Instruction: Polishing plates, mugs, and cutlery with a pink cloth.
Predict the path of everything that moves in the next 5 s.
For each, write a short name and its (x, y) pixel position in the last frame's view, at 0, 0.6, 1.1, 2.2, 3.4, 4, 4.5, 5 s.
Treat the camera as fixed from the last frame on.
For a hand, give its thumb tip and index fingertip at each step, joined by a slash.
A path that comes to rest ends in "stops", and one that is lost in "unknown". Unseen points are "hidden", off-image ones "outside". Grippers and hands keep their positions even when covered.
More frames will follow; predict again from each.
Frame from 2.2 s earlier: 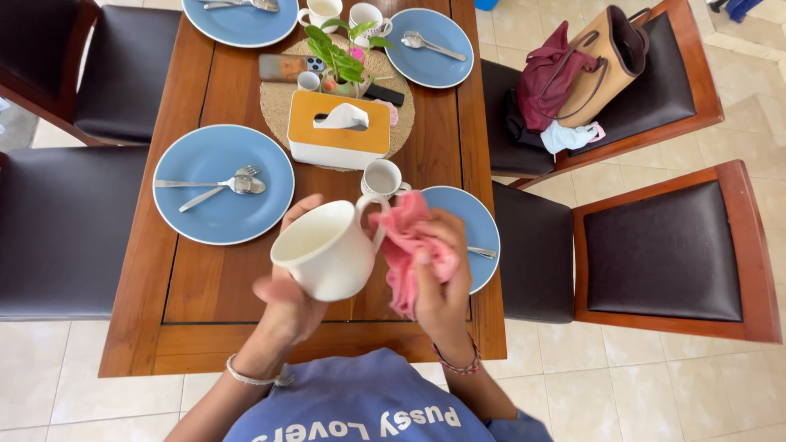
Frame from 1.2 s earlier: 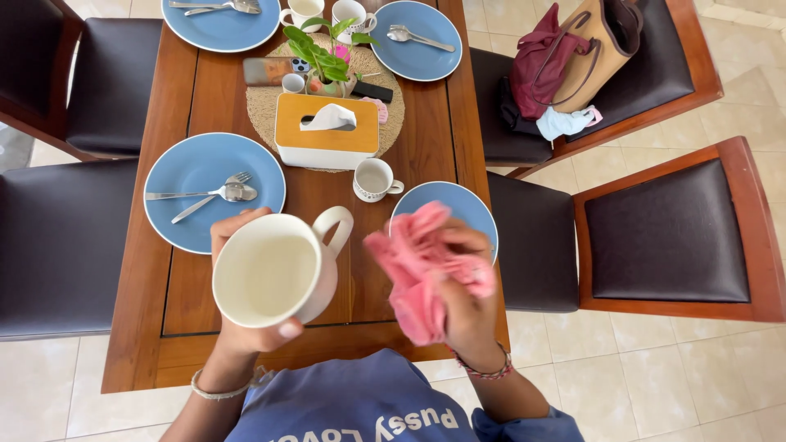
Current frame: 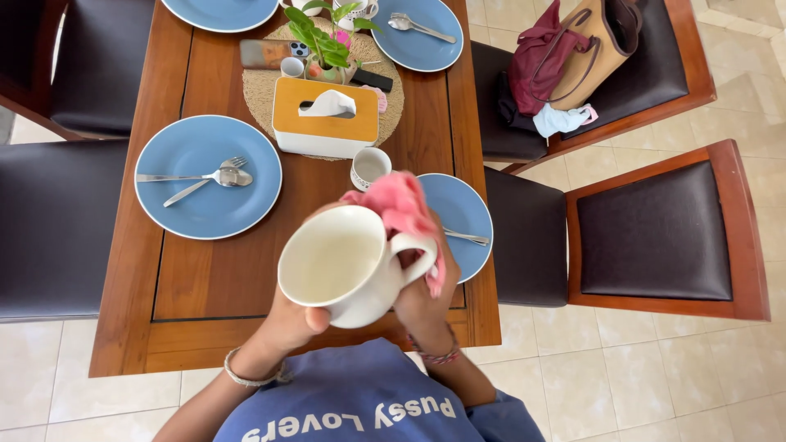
pink cloth: (403, 209) (389, 236) (354, 230) (367, 232) (455, 200) (350, 260) (395, 248) (394, 268)
cream mug: (341, 265) (326, 255) (310, 231) (329, 238) (307, 226) (329, 222) (334, 238) (344, 249)
left hand: (307, 310)/(336, 225) (326, 313)/(299, 199) (317, 291)/(291, 188) (363, 281)/(290, 199) (326, 284)/(280, 181) (312, 277)/(301, 178) (263, 255)/(306, 189) (287, 259)/(303, 250)
right hand: (402, 250)/(431, 219) (384, 250)/(378, 215) (354, 254)/(359, 213) (365, 282)/(376, 248) (457, 227)/(442, 212) (350, 291)/(347, 266) (384, 269)/(384, 240) (385, 284)/(394, 254)

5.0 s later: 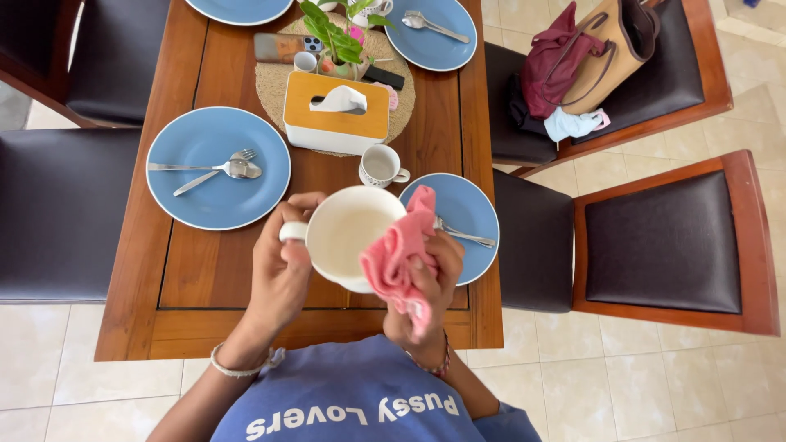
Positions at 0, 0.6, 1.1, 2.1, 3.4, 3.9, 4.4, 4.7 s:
pink cloth: (402, 258) (393, 195) (401, 233) (382, 226) (363, 234) (422, 207) (400, 220) (373, 195)
cream mug: (352, 237) (364, 259) (340, 213) (364, 292) (366, 202) (376, 219) (364, 235) (367, 260)
left hand: (296, 244)/(311, 237) (306, 290)/(308, 269) (285, 212)/(324, 205) (306, 282)/(308, 277) (345, 219)/(340, 208) (331, 227)/(341, 224) (324, 244)/(320, 246) (314, 263)/(314, 264)
right hand: (392, 274)/(403, 243) (390, 244)/(371, 214) (399, 250)/(401, 214) (394, 229)/(352, 218) (347, 250)/(352, 237) (418, 246)/(421, 213) (390, 221)/(371, 207) (425, 233)/(375, 213)

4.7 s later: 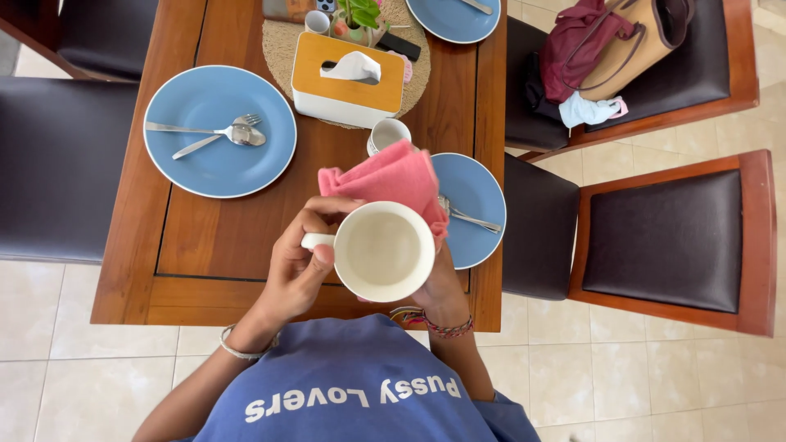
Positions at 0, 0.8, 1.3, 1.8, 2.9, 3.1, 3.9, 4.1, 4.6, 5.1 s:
pink cloth: (391, 182) (345, 211) (392, 184) (340, 298) (258, 188) (257, 187) (255, 242) (275, 259) (289, 267) (275, 267)
cream mug: (382, 250) (351, 165) (385, 246) (344, 252) (91, 160) (83, 153) (115, 139) (132, 149) (244, 234) (239, 247)
large blue plate: (220, 131) (220, 131) (220, 131) (220, 131) (220, 131) (225, 125) (241, 177) stops
left hand: (327, 250)/(326, 250) (327, 208)/(308, 205) (339, 244)/(328, 247) (309, 237)/(301, 238) (40, 170)/(64, 174) (28, 163)/(56, 168) (58, 144)/(85, 147) (82, 150)/(102, 155) (229, 233)/(222, 231) (219, 243)/(216, 242)
right hand: (442, 226)/(389, 200) (336, 249)/(346, 220) (441, 217)/(390, 194) (364, 229)/(339, 223) (253, 159)/(252, 172) (253, 160)/(256, 170) (253, 215)/(250, 221) (268, 235)/(268, 238) (276, 244)/(283, 230) (262, 247)/(274, 236)

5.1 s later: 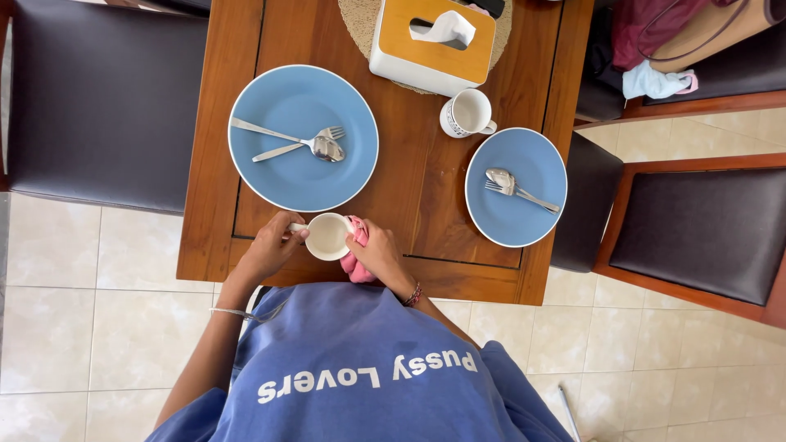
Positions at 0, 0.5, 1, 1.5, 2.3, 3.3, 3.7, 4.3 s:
pink cloth: (357, 254) (412, 244) (549, 48) outside outside (441, 203) (427, 184) (461, 241)
cream mug: hidden hidden outside outside outside (410, 197) (429, 229) (430, 220)
white patterned mug: hidden hidden outside outside outside (451, 174) (441, 161) (467, 184)
left hand: (307, 229)/(301, 225) (303, 221)/(290, 203) outside outside outside (400, 230)/(416, 216) (419, 260)/(435, 244) (419, 253)/(433, 239)
right hand: (347, 235)/(354, 221) (401, 223)/(407, 216) (545, 21)/(552, 18) outside outside (439, 201)/(439, 191) (428, 181)/(429, 174) (454, 233)/(456, 182)

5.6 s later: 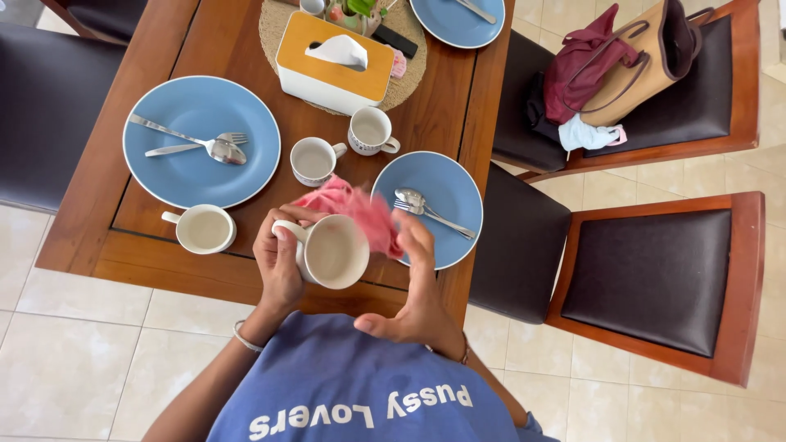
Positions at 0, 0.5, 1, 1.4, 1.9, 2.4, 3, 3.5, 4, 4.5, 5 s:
pink cloth: (354, 209) (351, 225) (322, 230) (345, 265) (366, 221) (364, 308) (399, 231) (415, 270) (373, 219) (372, 256) (386, 249)
cream mug: (333, 250) (293, 246) (296, 242) (326, 234) (327, 255) (357, 249) (350, 247) (322, 219) (330, 204) (343, 219) (358, 234)
left hand: (282, 227)/(301, 235) (234, 216)/(263, 226) (262, 207)/(286, 220) (268, 201)/(302, 214) (298, 223)/(318, 225) (375, 273)/(354, 249) (354, 205)/(364, 218) (279, 175)/(308, 188) (281, 173)/(319, 172) (293, 175)/(299, 172) (390, 291)/(346, 185)
right hand: (358, 319)/(402, 232) (344, 256)/(333, 235) (341, 274)/(330, 249) (367, 277)/(365, 263) (353, 289)/(346, 255) (352, 295)/(343, 277) (388, 272)/(355, 257) (400, 269)/(385, 220) (368, 244)/(368, 201) (361, 255)/(376, 197) (364, 256)/(384, 198)

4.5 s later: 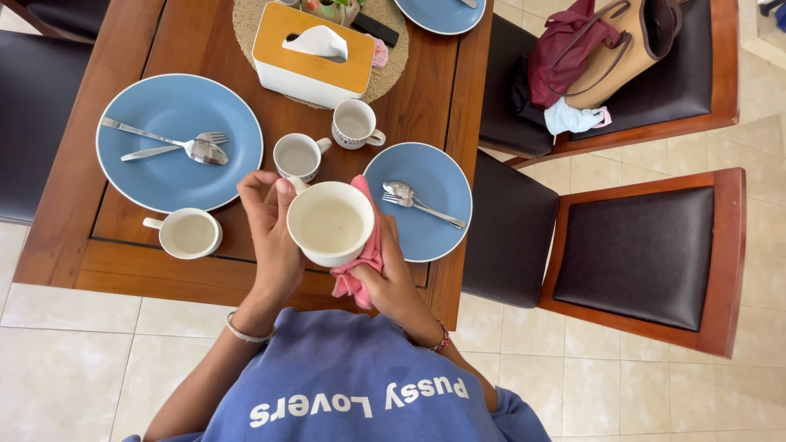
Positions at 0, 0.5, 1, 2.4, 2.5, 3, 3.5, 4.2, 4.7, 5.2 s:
pink cloth: (362, 258) (375, 250) (383, 220) (407, 272) (429, 234) (367, 243) (370, 272) (420, 219) (381, 282) (377, 240)
cream mug: (330, 223) (346, 237) (336, 263) (314, 259) (302, 224) (317, 197) (331, 215) (344, 217) (342, 211) (339, 244)
left hand: (277, 183)/(284, 179) (382, 291)/(330, 189) (343, 333)/(345, 186) (301, 329)/(347, 212) (301, 279)/(308, 152) (310, 251)/(311, 176) (315, 238)/(319, 183) (367, 251)/(336, 184) (338, 240)/(365, 207) (354, 296)/(349, 217)
right hand: (351, 258)/(362, 199) (354, 258)/(370, 199) (370, 266)/(362, 212) (411, 287)/(370, 240) (438, 257)/(423, 191) (344, 264)/(325, 258) (371, 264)/(376, 203) (409, 258)/(413, 213) (377, 282)/(351, 248) (355, 279)/(348, 259)

